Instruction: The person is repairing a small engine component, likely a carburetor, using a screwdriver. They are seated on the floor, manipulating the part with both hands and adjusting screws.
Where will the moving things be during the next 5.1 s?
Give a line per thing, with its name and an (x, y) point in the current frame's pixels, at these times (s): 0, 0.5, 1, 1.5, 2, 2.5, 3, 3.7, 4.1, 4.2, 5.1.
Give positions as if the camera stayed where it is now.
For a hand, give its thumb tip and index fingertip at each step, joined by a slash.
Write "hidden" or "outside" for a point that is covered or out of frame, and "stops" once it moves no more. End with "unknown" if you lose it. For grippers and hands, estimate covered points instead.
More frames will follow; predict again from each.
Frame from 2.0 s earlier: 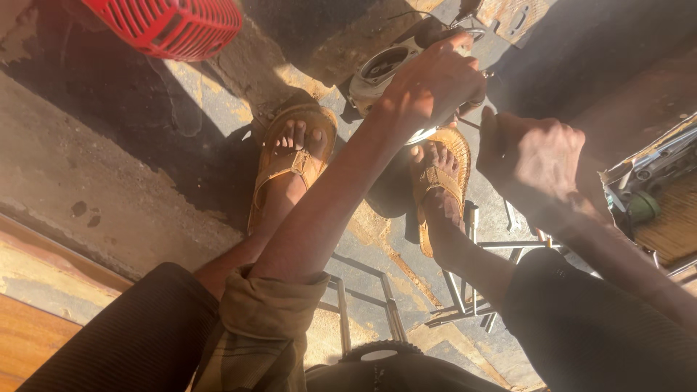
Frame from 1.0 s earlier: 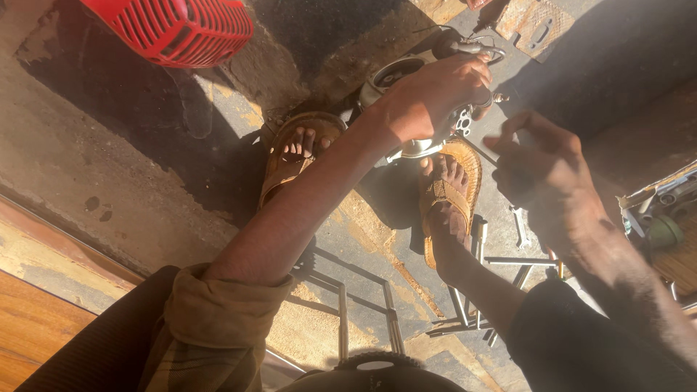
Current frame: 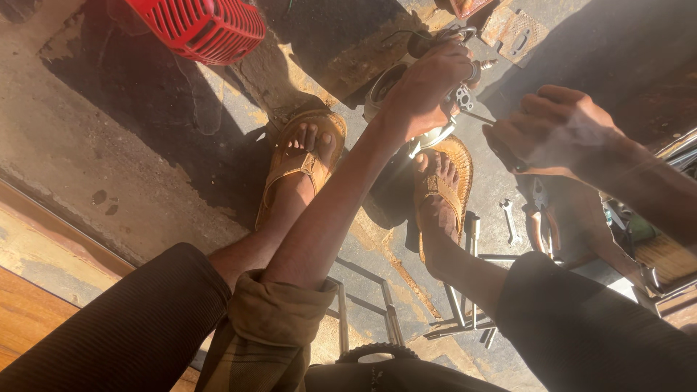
T-handle screwdriver: (487, 121) (495, 109) (505, 115) (496, 113) (494, 98) (495, 107) (495, 101) (488, 106) (502, 100) stops
left hand: (453, 100)/(464, 86) (452, 102)/(467, 81) (449, 101)/(468, 79) (451, 99)/(463, 80) (444, 94)/(462, 79) (450, 89)/(462, 78) (447, 96)/(463, 79) (443, 93)/(467, 73) (449, 88)/(465, 68) (446, 89)/(463, 64) (446, 77)/(466, 59)
right hand: (496, 132)/(509, 129) (485, 134)/(479, 126) (538, 79)/(536, 74) (507, 127)/(519, 120) (501, 87)/(516, 89) (524, 109)/(493, 94) (489, 140)/(487, 97) (489, 105)/(499, 95) (528, 77)/(531, 72) (550, 63)/(559, 56) (535, 64)/(535, 86)

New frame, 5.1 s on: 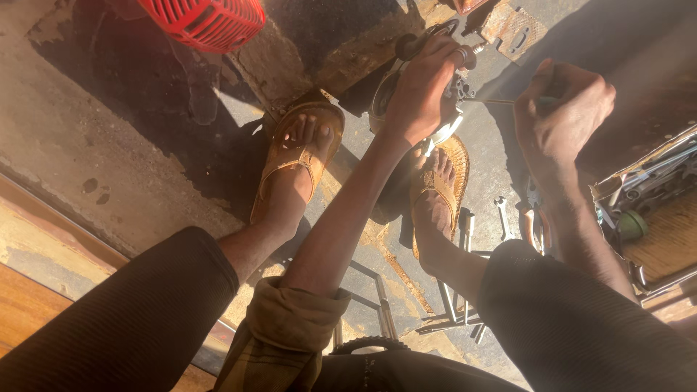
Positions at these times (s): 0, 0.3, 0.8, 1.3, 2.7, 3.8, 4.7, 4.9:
T-handle screwdriver: (503, 101) (491, 108) (507, 112) (498, 99) (491, 83) (513, 76) (509, 91) (514, 95)
left hand: (450, 80)/(471, 63) (445, 96)/(464, 71) (450, 97)/(467, 70) (450, 93)/(465, 70) (449, 91)/(456, 70) (452, 88)/(465, 66) (453, 93)/(475, 54) (450, 92)/(472, 56)
right hand: (538, 72)/(536, 93) (504, 126)/(493, 111) (542, 75)/(529, 70) (516, 97)/(537, 88) (509, 99)/(511, 85) (538, 43)/(542, 26) (548, 83)/(510, 76) (568, 64)/(557, 46)

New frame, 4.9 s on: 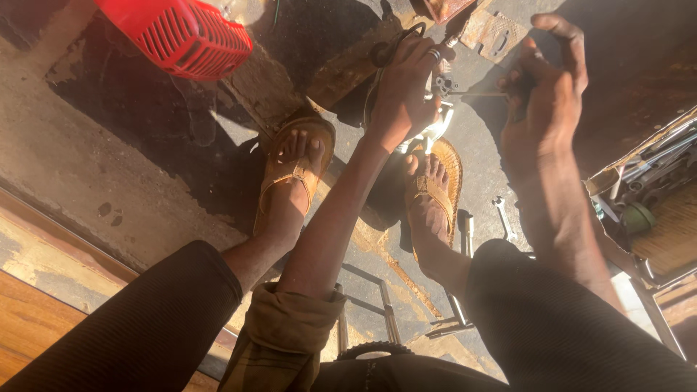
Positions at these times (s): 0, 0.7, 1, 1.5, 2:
T-handle screwdriver: (490, 94) (478, 106) (476, 104) (473, 99) (481, 103)
right hand: (536, 60)/(526, 43) (502, 129)/(497, 110) (493, 103)/(495, 109) (499, 88)/(504, 104) (503, 115)/(510, 131)

